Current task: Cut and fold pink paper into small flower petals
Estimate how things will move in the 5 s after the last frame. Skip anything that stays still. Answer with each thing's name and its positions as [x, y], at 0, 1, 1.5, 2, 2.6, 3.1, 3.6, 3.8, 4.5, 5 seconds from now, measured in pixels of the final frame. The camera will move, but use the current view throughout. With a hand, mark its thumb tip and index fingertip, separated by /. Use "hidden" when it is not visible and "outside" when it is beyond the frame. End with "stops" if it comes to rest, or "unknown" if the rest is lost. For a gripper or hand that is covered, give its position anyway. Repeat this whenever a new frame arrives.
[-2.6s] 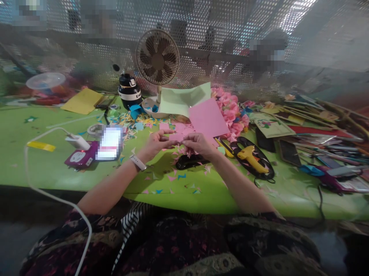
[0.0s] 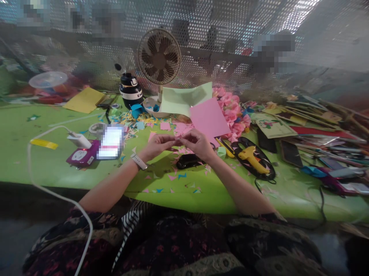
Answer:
dark-handled scissors: hidden hidden [210, 145] [210, 145] [210, 145] [204, 144] [194, 137] [188, 140] [185, 142] [185, 141]
left hand: [179, 143]/[181, 141] [179, 143]/[182, 142] [180, 147]/[180, 149] [181, 148]/[180, 151] [179, 140]/[179, 142] [176, 138]/[174, 138] [174, 133]/[172, 136] stops
right hand: [178, 140]/[181, 141] [180, 137]/[185, 138] [179, 139]/[187, 144] [177, 142]/[184, 147] [203, 141]/[208, 142] [209, 149]/[211, 150] [190, 144]/[196, 142] [185, 148]/[191, 146] [184, 149]/[188, 148] [183, 149]/[188, 148]

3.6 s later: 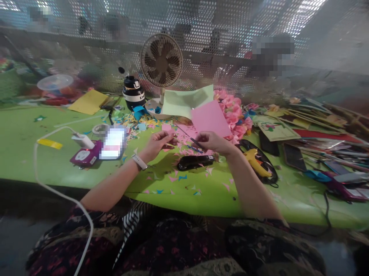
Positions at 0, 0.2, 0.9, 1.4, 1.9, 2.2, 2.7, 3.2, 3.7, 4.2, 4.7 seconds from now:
dark-handled scissors: [193, 140] [187, 142] stops
right hand: [191, 146]/[197, 144] [186, 150]/[191, 148] [184, 150]/[189, 150] [183, 150]/[189, 150] [182, 149]/[189, 149] stops

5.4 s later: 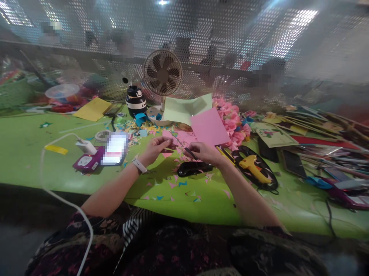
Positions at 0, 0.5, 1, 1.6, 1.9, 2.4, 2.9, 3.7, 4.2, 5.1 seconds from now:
small folded pink paper piece: [174, 142] [173, 141] [171, 141] [172, 144] [172, 144] [176, 145] [181, 145] [181, 146] [178, 148] [177, 144]
dark-handled scissors: [186, 150] [186, 148] [191, 144] [191, 147] [192, 147] [192, 148] [193, 150] [194, 152] hidden hidden
left hand: [173, 140]/[172, 142] [172, 140]/[172, 142] [171, 138]/[170, 140] [169, 138]/[172, 141] [172, 142]/[174, 140] [175, 147]/[173, 137] [181, 150]/[178, 136] [178, 151]/[179, 152] [177, 155]/[177, 155] [177, 145]/[173, 139]
right hand: [182, 154]/[191, 156] [181, 152]/[191, 156] [187, 149]/[196, 150] [194, 151]/[198, 150] [195, 150]/[198, 149] [194, 151]/[198, 150] [180, 143]/[182, 147] [188, 140]/[190, 139] [180, 148]/[181, 150] [180, 146]/[182, 149]

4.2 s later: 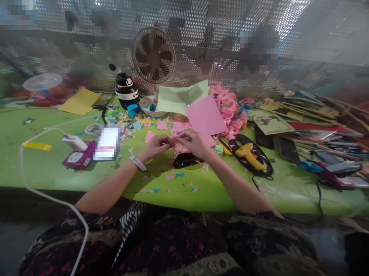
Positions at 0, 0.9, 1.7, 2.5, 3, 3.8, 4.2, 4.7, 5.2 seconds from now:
left hand: [172, 146]/[173, 146] [171, 136]/[168, 130] [171, 136]/[170, 133] [173, 137]/[172, 135] [173, 139]/[173, 139] [174, 139]/[173, 139] [172, 138]/[173, 138] [172, 138]/[172, 139] [174, 142]/[173, 142]
right hand: [175, 140]/[176, 141] [175, 137]/[178, 140] [176, 134]/[179, 130] [175, 135]/[181, 141] [175, 136]/[182, 142] [175, 136]/[182, 143] [176, 136]/[181, 142] [176, 136]/[182, 142] [175, 140]/[177, 141]

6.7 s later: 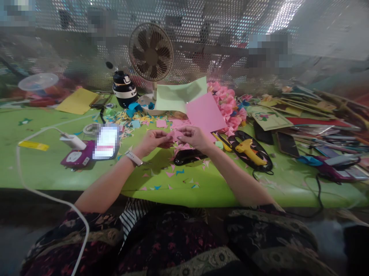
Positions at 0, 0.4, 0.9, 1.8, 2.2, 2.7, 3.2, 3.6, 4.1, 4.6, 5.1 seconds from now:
small folded pink paper piece: [176, 136] [175, 137] [174, 138] [175, 157] [178, 160] stops
left hand: [173, 137]/[172, 138] [173, 138]/[171, 139] [170, 140]/[168, 140] [174, 157]/[173, 159] stops
right hand: [176, 138]/[176, 133] [177, 140]/[178, 136] [180, 141]/[180, 138] [177, 143]/[174, 141] [169, 140]/[170, 140] [165, 143]/[165, 137] [167, 143]/[165, 139] [167, 143]/[165, 140] stops

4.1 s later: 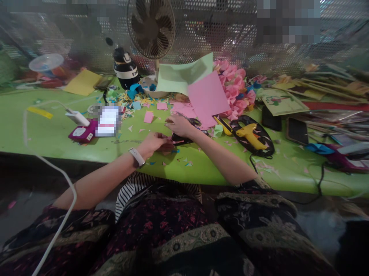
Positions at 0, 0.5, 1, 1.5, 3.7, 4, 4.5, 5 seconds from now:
small folded pink paper piece: [176, 142] [176, 142] [176, 142] [176, 142] [173, 143] [173, 143] [171, 143] [172, 119]
left hand: [174, 140]/[171, 141] [174, 139]/[170, 141] [174, 140]/[170, 141] [172, 139]/[170, 141] [177, 116]/[182, 111] [168, 132]/[169, 133] [174, 142]/[172, 137] [168, 122]/[168, 117]
right hand: [166, 124]/[165, 123] [166, 124]/[165, 124] [166, 125]/[165, 125] [166, 125]/[165, 125] [169, 123]/[169, 123] [172, 120]/[169, 123] [172, 119]/[168, 122] [175, 114]/[174, 115]

